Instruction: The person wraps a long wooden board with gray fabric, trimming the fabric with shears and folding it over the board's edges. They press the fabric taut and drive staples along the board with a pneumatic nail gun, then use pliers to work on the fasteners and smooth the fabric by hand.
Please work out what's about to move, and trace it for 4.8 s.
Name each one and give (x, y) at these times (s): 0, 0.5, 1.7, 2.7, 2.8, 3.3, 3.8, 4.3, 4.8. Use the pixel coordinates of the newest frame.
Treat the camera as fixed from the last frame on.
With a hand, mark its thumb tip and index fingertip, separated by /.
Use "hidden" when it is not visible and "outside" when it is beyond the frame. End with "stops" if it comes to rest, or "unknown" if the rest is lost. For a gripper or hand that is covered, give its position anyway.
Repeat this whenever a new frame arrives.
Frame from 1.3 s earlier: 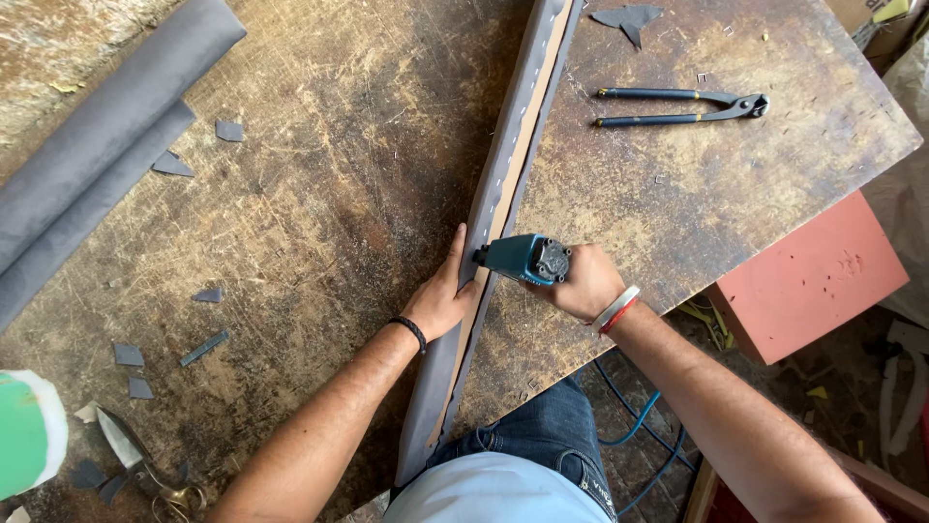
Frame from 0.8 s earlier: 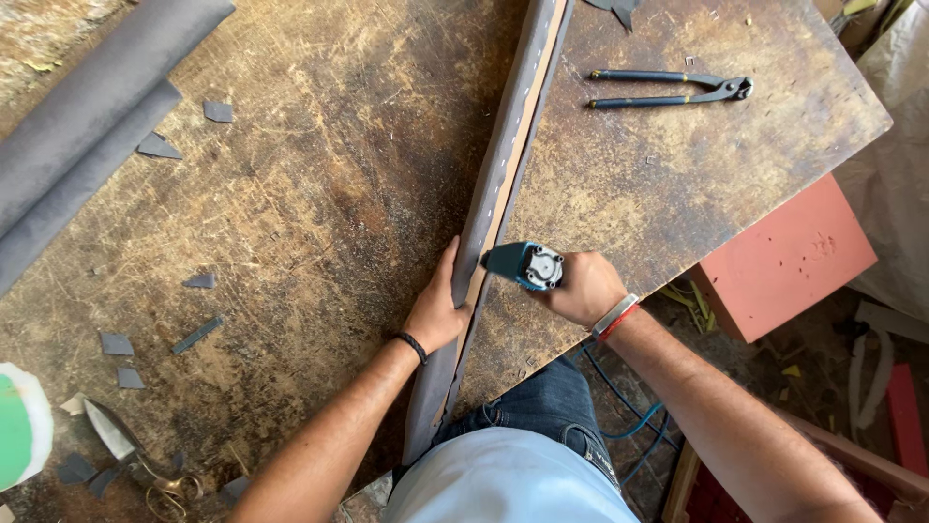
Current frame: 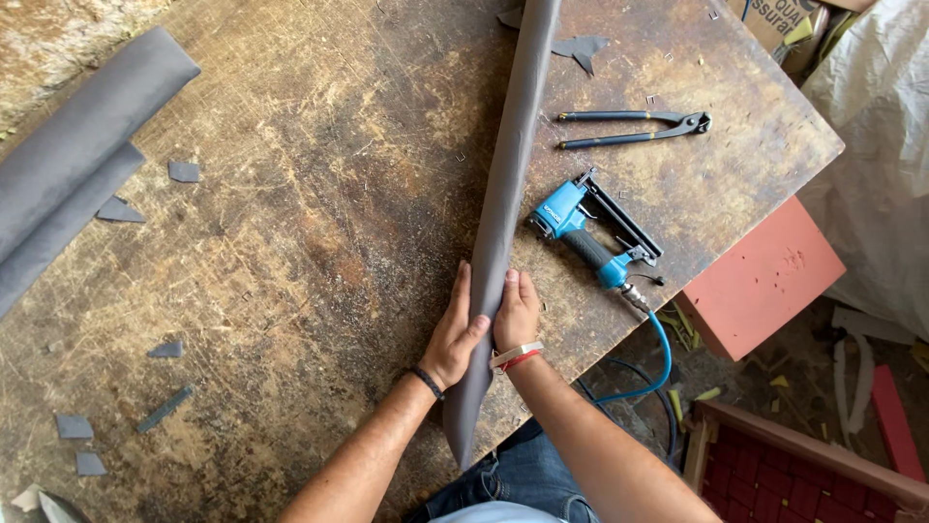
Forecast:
long wooden board wrapped in gray fabric: (505, 182) (498, 179) (481, 174) (495, 193) (497, 202) (489, 205) (475, 189) (467, 176) (464, 181)
blue pneumatic staple gun: (595, 230) (595, 230) (529, 237) (579, 260) (579, 260) (579, 260) (579, 260) (527, 240) (500, 300)
left hand: (481, 317)/(463, 262) (496, 265)/(475, 214) (466, 284)/(452, 213) (470, 343)/(444, 299) (467, 361)/(446, 316) (504, 295)/(482, 244) (458, 334)/(440, 276) (442, 324)/(421, 265) (441, 326)/(420, 262)
right hand: (517, 269)/(502, 278) (496, 260)/(487, 263) (523, 255)/(554, 252) (493, 304)/(477, 322) (498, 302)/(484, 311) (483, 303)/(473, 302) (483, 285)/(492, 273) (532, 259)/(539, 215) (498, 304)/(509, 280)

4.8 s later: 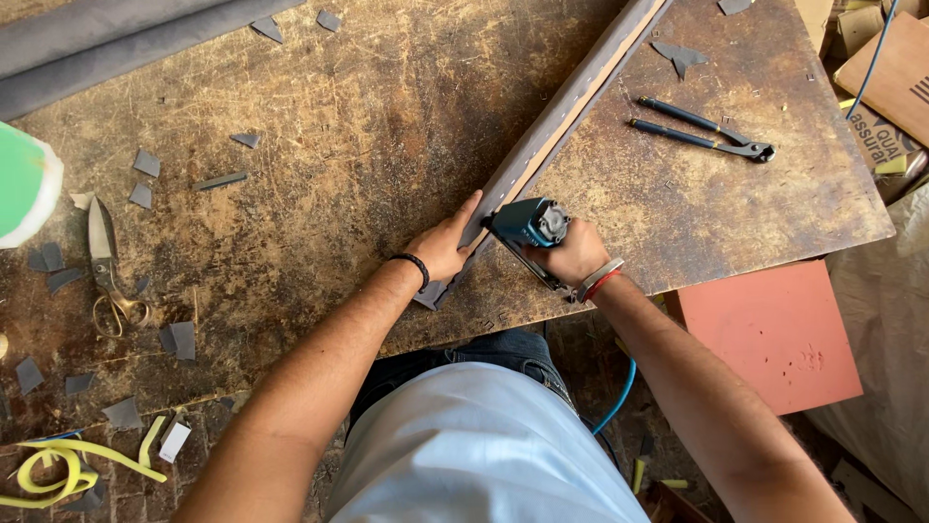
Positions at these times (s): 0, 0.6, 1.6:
long wooden board wrapped in gray fabric: (544, 134) (543, 146) (518, 167)
blue pneumatic staple gun: (531, 231) (505, 271) (633, 212)
left hand: (467, 253)/(475, 188) (439, 300)/(447, 229) (366, 337)/(354, 286)
right hand: (525, 251)/(542, 240) (506, 295)/(526, 287) (605, 240)/(622, 196)

